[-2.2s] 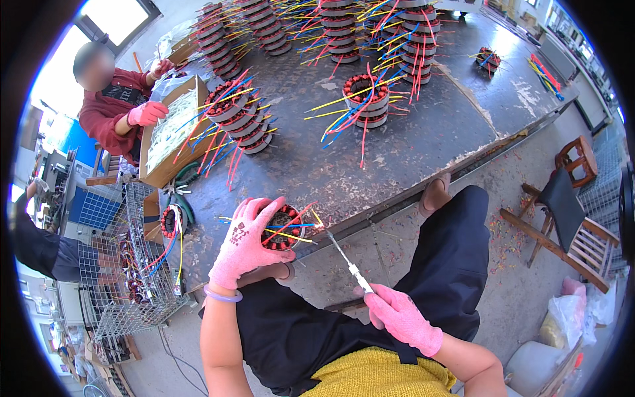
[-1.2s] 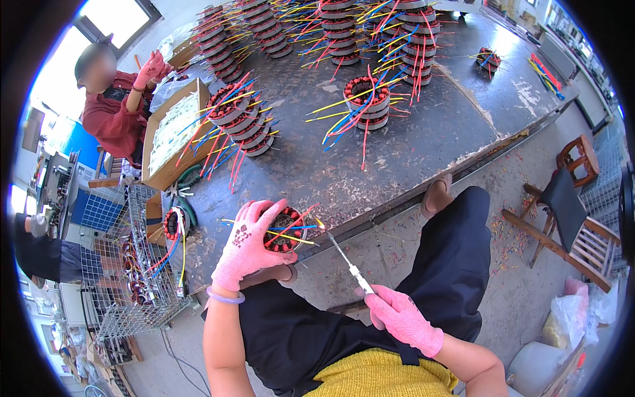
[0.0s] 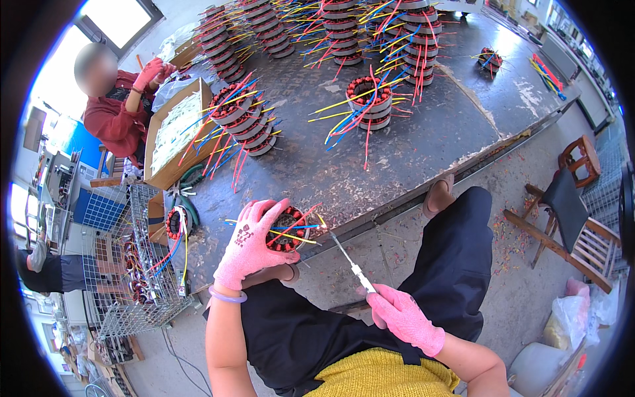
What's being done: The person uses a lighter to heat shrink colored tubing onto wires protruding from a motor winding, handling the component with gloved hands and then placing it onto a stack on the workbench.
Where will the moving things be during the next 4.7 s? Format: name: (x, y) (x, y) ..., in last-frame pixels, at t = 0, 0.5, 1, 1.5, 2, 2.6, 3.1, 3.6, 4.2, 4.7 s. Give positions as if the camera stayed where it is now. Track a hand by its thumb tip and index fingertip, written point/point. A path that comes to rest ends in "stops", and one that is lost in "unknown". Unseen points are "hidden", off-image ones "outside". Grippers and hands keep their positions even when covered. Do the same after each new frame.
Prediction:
left hand: (294, 258)/(287, 202) (293, 258)/(285, 200) (292, 258)/(284, 202) (283, 259)/(288, 208) stops

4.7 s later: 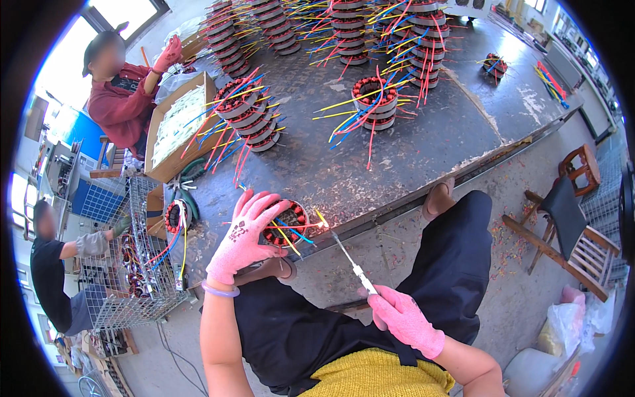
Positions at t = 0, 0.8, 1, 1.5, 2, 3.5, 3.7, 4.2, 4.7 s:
ring-shaped motor winding with colored wires: (283, 223) (282, 223) (283, 223) (283, 224) hidden (282, 224) (282, 224) (282, 227) (297, 213)
white-handled torch lighter: (359, 274) (360, 274) (360, 273) (359, 272) (358, 272) (359, 273) (359, 273) (391, 264) (422, 248)
right hand: (372, 299)/(359, 296) (370, 298)/(358, 293) (370, 298)/(358, 294) (369, 297)/(357, 294) (369, 297)/(357, 293) (369, 297)/(357, 293) (370, 298)/(358, 295) (402, 291)/(385, 283) (429, 275)/(425, 293)

